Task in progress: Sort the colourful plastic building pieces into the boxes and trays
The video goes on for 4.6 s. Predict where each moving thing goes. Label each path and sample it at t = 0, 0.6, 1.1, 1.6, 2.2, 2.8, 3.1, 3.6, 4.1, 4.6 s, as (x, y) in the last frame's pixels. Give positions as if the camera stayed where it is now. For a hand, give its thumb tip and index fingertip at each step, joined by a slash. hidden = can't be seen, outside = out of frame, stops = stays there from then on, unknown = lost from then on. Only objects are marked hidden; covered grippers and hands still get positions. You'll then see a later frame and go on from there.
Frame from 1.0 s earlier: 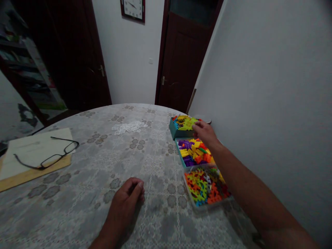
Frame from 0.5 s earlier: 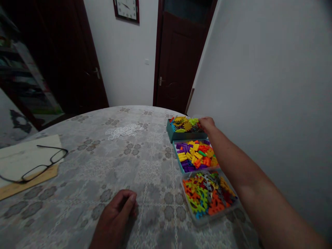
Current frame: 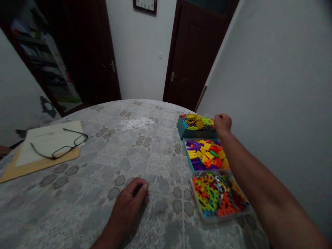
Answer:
pile of white plastic lattice pieces: (137, 123) (137, 123) (135, 126) (137, 126) (135, 151) (137, 188) (139, 186) (138, 187) (146, 206) (151, 213)
left hand: (148, 183)/(147, 194) (137, 180)/(140, 177) (127, 127)/(119, 121) (134, 123)/(132, 122) (133, 148)/(138, 141) (125, 170)/(132, 161) (129, 170)/(134, 161) (135, 171)/(140, 162) (145, 183)/(148, 176) (138, 179)/(139, 169)
right hand: (215, 115)/(212, 117) (148, 134)/(152, 127) (146, 122)/(150, 120) (139, 120)/(140, 120) (136, 144)/(133, 143) (153, 141)/(149, 138) (150, 125)/(152, 123) (144, 139)/(144, 140) (149, 184)/(144, 176) (155, 184)/(149, 172)

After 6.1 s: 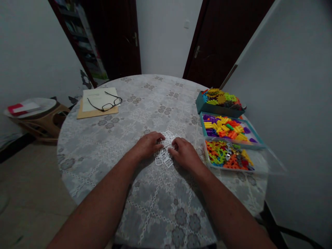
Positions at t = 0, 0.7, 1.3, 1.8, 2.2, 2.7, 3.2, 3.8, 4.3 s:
stack of white plastic lattice pieces: hidden (160, 138) (167, 139) (160, 137) (163, 137) (163, 137) (159, 134) (162, 137) (168, 138)
left hand: (162, 146)/(165, 142) (160, 135)/(162, 131) (169, 140)/(170, 135) (162, 136)/(163, 131) (164, 138)/(166, 131) (165, 137)/(166, 131) (160, 133)/(161, 128) (163, 136)/(165, 131) (169, 138)/(171, 133)
right hand: (171, 149)/(172, 147) (170, 151)/(169, 148) (174, 137)/(173, 140) (178, 141)/(174, 137) (176, 136)/(173, 135) (178, 136)/(174, 135) (175, 145)/(173, 144) (178, 138)/(176, 138) (176, 139)/(175, 139)

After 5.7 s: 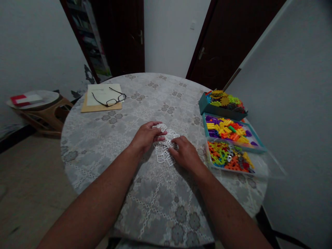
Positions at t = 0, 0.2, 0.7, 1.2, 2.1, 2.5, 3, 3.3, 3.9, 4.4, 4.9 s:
stack of white plastic lattice pieces: (161, 129) (162, 131) (169, 136) (170, 136) (161, 130) (161, 130) (164, 129) (163, 130) (172, 136) (160, 129) (162, 131)
left hand: (162, 130)/(162, 123) (164, 132)/(165, 126) (171, 138)/(173, 132) (175, 139)/(175, 135) (164, 132)/(165, 125) (164, 132)/(164, 125) (164, 132)/(165, 123) (164, 131)/(164, 123) (172, 139)/(175, 132) (162, 129)/(162, 121) (165, 132)/(166, 125)
right hand: (171, 148)/(171, 143) (174, 143)/(172, 144) (178, 136)/(175, 140) (175, 138)/(171, 138) (172, 151)/(168, 147) (173, 151)/(168, 145) (167, 151)/(167, 147) (167, 150)/(167, 147) (176, 137)/(176, 139) (173, 163)/(169, 160) (173, 163)/(172, 164)

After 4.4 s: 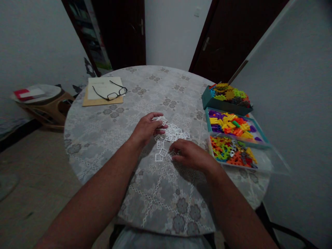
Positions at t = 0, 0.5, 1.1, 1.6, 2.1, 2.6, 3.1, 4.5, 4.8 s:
stack of white plastic lattice pieces: (161, 122) (163, 125) (174, 130) (178, 128) (269, 139) (266, 160) hidden (272, 163) (272, 163)
left hand: (163, 123)/(164, 115) (167, 126)/(168, 119) (176, 133)/(177, 126) (182, 132)/(175, 116) (169, 121)/(167, 118) (168, 121)/(166, 119) (157, 118)/(154, 116) (158, 147)/(157, 143) (161, 141)/(156, 142)
right hand: (175, 157)/(170, 153) (174, 157)/(174, 157) (179, 129)/(180, 132) (176, 130)/(176, 129) (269, 140)/(266, 135) (276, 163)/(264, 155) (267, 157)/(259, 151) (181, 147)/(180, 148) (180, 147)/(178, 147)

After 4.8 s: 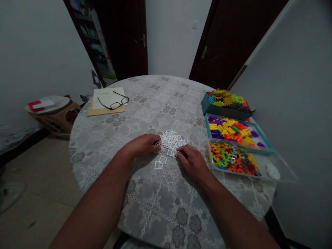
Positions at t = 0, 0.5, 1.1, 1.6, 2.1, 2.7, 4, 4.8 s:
small stack of white plastic lattice squares: hidden hidden hidden hidden hidden (161, 142) (163, 141) (172, 143)
left hand: (160, 149)/(156, 149) (164, 145)/(159, 146) (164, 146)/(159, 147) (163, 146)/(160, 147) (164, 145)/(160, 147) (162, 146)/(164, 146) (165, 141)/(166, 140) (173, 145)/(176, 142)

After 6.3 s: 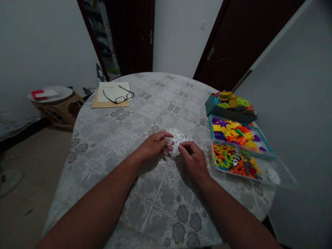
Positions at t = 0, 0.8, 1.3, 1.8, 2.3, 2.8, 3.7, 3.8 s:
small stack of white plastic lattice squares: (169, 141) (159, 133) (163, 137) (161, 135) (169, 143) (162, 135) stops
left hand: (172, 141)/(174, 138) (160, 135)/(163, 128) (165, 138)/(167, 133) (164, 136)/(165, 131) (173, 143)/(176, 142) (163, 140)/(166, 130) stops
right hand: (179, 147)/(179, 147) (162, 165)/(163, 161) (166, 163)/(164, 159) (167, 160)/(166, 161) (169, 146)/(169, 146) (179, 151)/(179, 145) (178, 152)/(177, 147) (177, 153)/(176, 147)

